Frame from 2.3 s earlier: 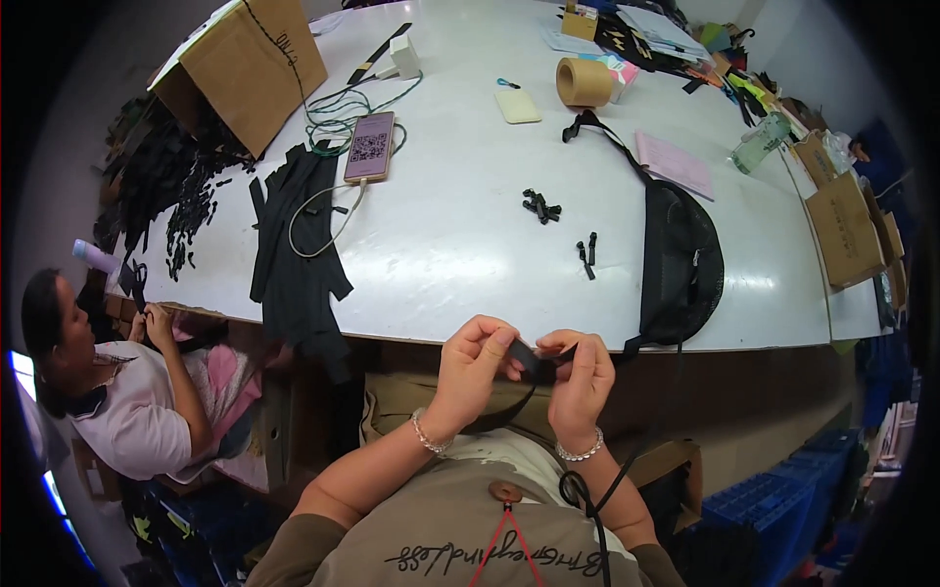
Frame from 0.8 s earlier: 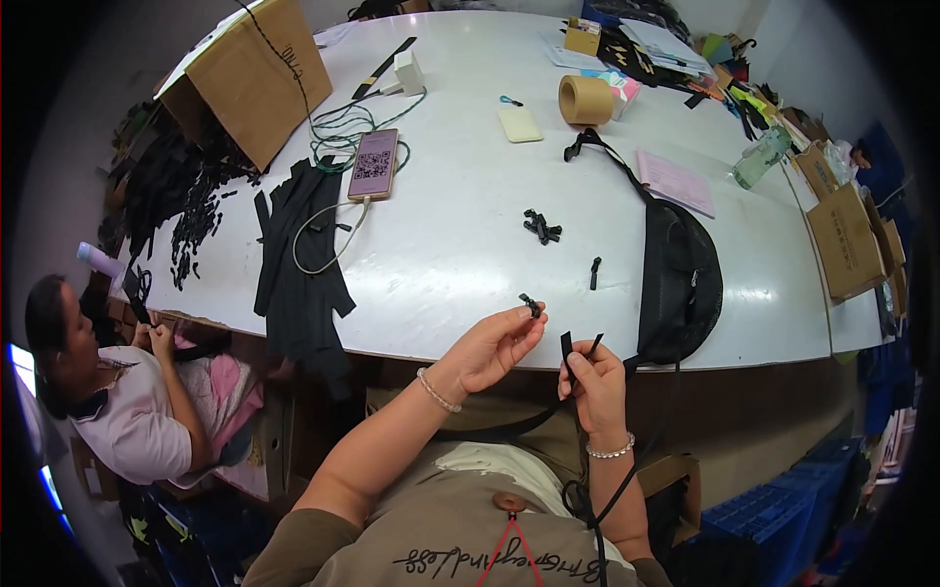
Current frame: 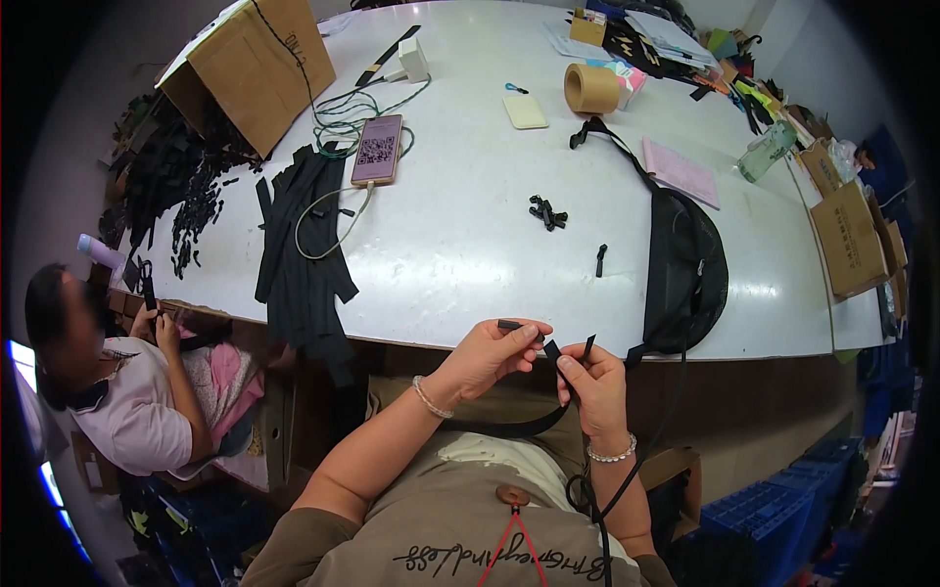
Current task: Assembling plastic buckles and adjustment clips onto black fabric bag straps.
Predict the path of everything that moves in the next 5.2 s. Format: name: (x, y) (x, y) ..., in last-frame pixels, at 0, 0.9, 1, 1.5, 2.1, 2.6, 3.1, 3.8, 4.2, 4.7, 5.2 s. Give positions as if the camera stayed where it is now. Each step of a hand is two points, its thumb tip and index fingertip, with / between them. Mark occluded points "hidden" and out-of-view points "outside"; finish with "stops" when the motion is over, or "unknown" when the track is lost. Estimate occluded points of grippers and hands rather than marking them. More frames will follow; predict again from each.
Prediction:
black fabric zipper strap: (543, 421) (542, 429) (542, 430) (537, 429) (536, 428) (537, 434) (535, 439) (536, 440) (534, 439) (530, 418) (539, 382)
small black slider clip: (517, 327) (538, 334) (541, 335) (543, 338) (543, 343) (546, 348) (545, 352) (555, 356) (549, 353) (548, 340) (555, 317)
left hand: (533, 330)/(549, 331) (531, 335)/(547, 324) (533, 337)/(548, 327) (536, 342)/(544, 331) (541, 351)/(552, 334) (541, 358)/(555, 337) (538, 359)/(557, 340) (544, 365)/(564, 346) (541, 363)/(559, 343) (543, 355)/(555, 331) (549, 318)/(561, 304)
right hand: (565, 361)/(562, 358) (558, 362)/(555, 361) (556, 362)/(552, 362) (569, 355)/(563, 351) (575, 352)/(571, 352) (563, 364)/(561, 373) (556, 367)/(555, 377) (565, 368)/(559, 384) (558, 363)/(555, 382) (556, 354)/(555, 361) (578, 363)/(582, 349)

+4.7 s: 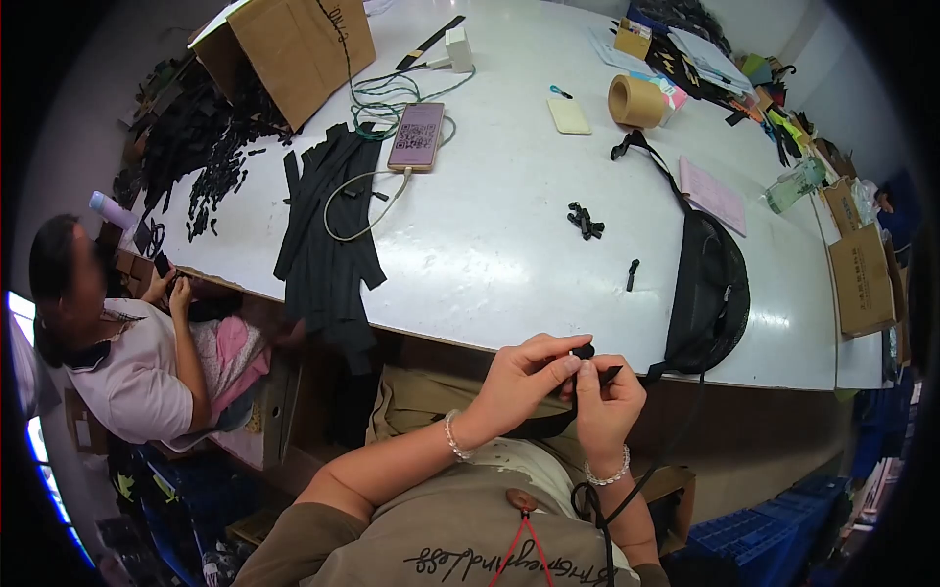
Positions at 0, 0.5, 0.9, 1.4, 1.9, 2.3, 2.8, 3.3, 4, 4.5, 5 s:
black fabric zipper strap: (552, 426) (572, 392) (547, 401) (550, 401) (551, 400) (553, 399) (559, 400) (567, 390) (563, 382) (567, 380) (558, 378)
small black slider clip: (585, 351) (599, 329) (565, 348) (564, 365) (566, 373) (566, 373) hidden hidden hidden hidden hidden
left hand: (572, 364)/(586, 341) (588, 329)/(601, 317) (555, 348)/(567, 339) (555, 364)/(565, 360) (556, 368)/(566, 368) (555, 368)/(565, 367) (562, 375)/(573, 371) (567, 395)/(576, 366) (562, 384)/(562, 357) (565, 388)/(570, 379) (563, 382)/(565, 373)
right hand: (584, 364)/(582, 371) (612, 377)/(616, 363) (591, 370)/(576, 370) (580, 376)/(580, 393) (573, 381)/(576, 395) (581, 376)/(572, 389) (586, 379)/(580, 389) (589, 381)/(582, 386) (579, 377)/(576, 367) (582, 378)/(580, 367) (575, 376)/(577, 362)

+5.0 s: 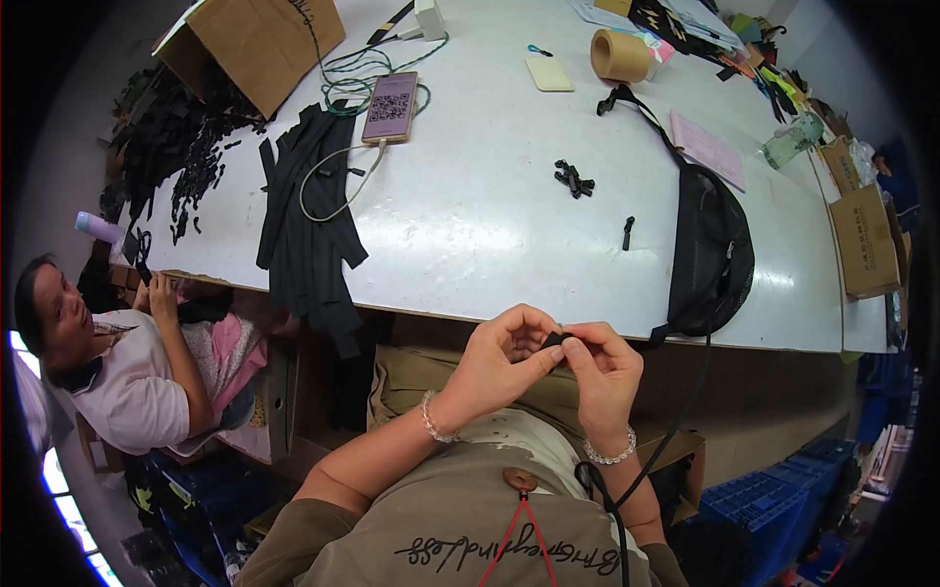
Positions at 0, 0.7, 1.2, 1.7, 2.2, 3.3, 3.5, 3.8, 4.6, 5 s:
black fabric zipper strap: (554, 346) (546, 364) (543, 362) (545, 366) (539, 371) (541, 380) (535, 382) (534, 368) (532, 378) (535, 383)
left hand: (560, 351)/(562, 340) (548, 347)/(564, 326) (545, 348)/(557, 328) (547, 355)/(551, 330) (543, 353)/(548, 328) (543, 366)/(545, 354) (542, 361)/(545, 352) (539, 349)/(547, 335) (538, 361)/(541, 352) (533, 365)/(540, 354)
right hand: (572, 343)/(574, 329) (569, 344)/(567, 342) (571, 340)/(569, 338) (563, 346)/(561, 333) (557, 351)/(557, 340) (570, 353)/(566, 345) (557, 363)/(542, 342) (557, 360)/(555, 346) (548, 362)/(548, 357) (551, 359)/(551, 360)

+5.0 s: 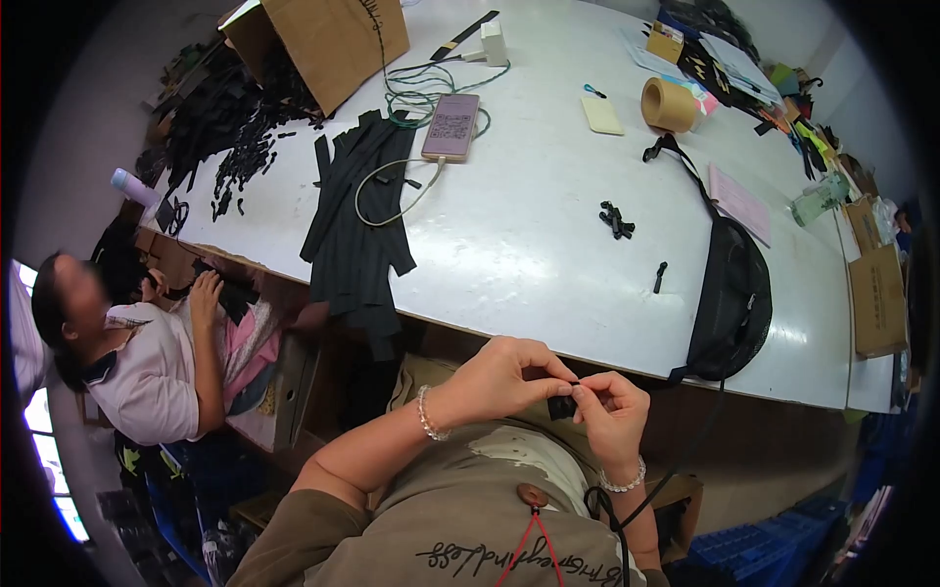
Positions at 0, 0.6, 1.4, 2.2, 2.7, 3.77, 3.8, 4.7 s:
black fabric zipper strap: (561, 406) (559, 404) (554, 416) (567, 420) (554, 412) (536, 416) (538, 415) (565, 418)
left hand: (563, 389)/(570, 380) (568, 384)/(572, 377) (568, 389)/(554, 397) (569, 372)/(564, 386) (558, 375)/(567, 382) (553, 389)/(545, 396) (554, 388)/(545, 395) (563, 375)/(558, 381)
right hand: (579, 386)/(579, 388) (567, 389)/(561, 378) (563, 400)/(553, 393) (564, 395)/(554, 399) (571, 388)/(563, 381) (553, 401)/(545, 398) (553, 400)/(545, 396) (560, 396)/(555, 398)

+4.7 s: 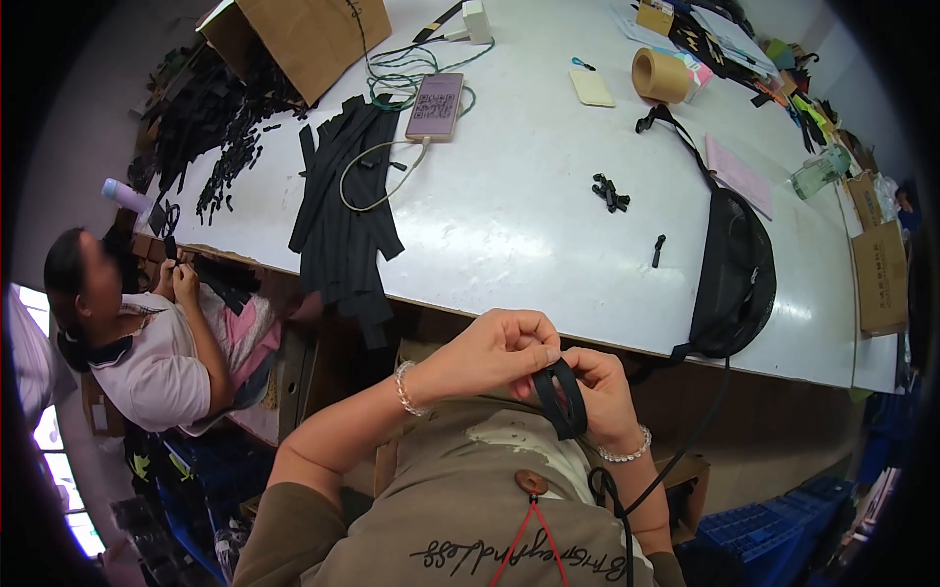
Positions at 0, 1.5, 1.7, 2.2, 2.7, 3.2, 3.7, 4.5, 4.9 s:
black fabric zipper strap: (561, 401) (561, 424) (564, 417) (556, 421) (550, 416) stops
small black slider clip: hidden (566, 387) (569, 375) (563, 371) (557, 368) (552, 366) (550, 370) hidden hidden
left hand: (558, 355)/(553, 362) (560, 395)/(568, 385) (560, 399)/(570, 366) (553, 386)/(569, 370) (555, 372)/(567, 361) (547, 369)/(557, 352) (539, 366)/(548, 362) (557, 364)/(553, 373) (555, 359)/(552, 374)
right hand: (556, 378)/(551, 380) (571, 395)/(569, 387) (579, 382)/(576, 367) (581, 380)/(583, 385) (588, 369)/(586, 372) (560, 377)/(560, 341) (558, 378)/(556, 365) (549, 380)/(544, 368) (545, 386)/(540, 378)

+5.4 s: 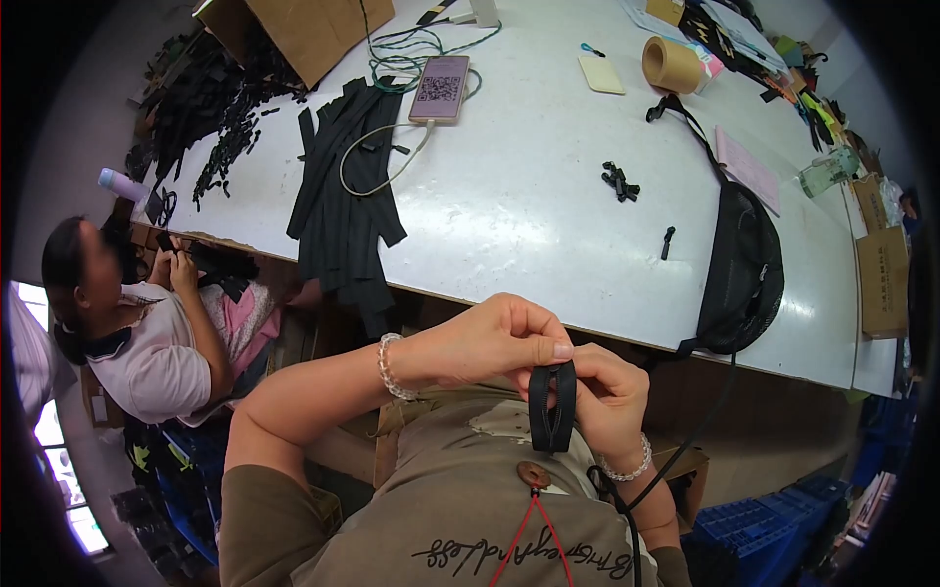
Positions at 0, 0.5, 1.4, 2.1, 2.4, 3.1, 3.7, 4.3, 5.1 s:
black fabric zipper strap: (552, 408) (540, 423) (596, 350) (548, 379) (539, 374) (527, 384) (565, 339) (547, 337) (528, 386)
small black slider clip: hidden (544, 389) hidden hidden hidden hidden hidden (563, 268) hidden
left hand: (570, 349)/(565, 370) (564, 376)/(557, 385) (571, 343)/(593, 304) (561, 351)/(576, 333) (560, 341)/(567, 329) (540, 354)/(562, 345) (563, 301)/(574, 275) (556, 264)/(565, 248) (557, 332)/(542, 329)
right hand: (556, 379)/(555, 373) (549, 395)/(547, 390) (597, 352)/(614, 338) (584, 359)/(583, 345) (590, 354)/(596, 336) (574, 354)/(574, 349) (588, 339)/(574, 322) (585, 299)/(571, 280) (564, 342)/(566, 330)

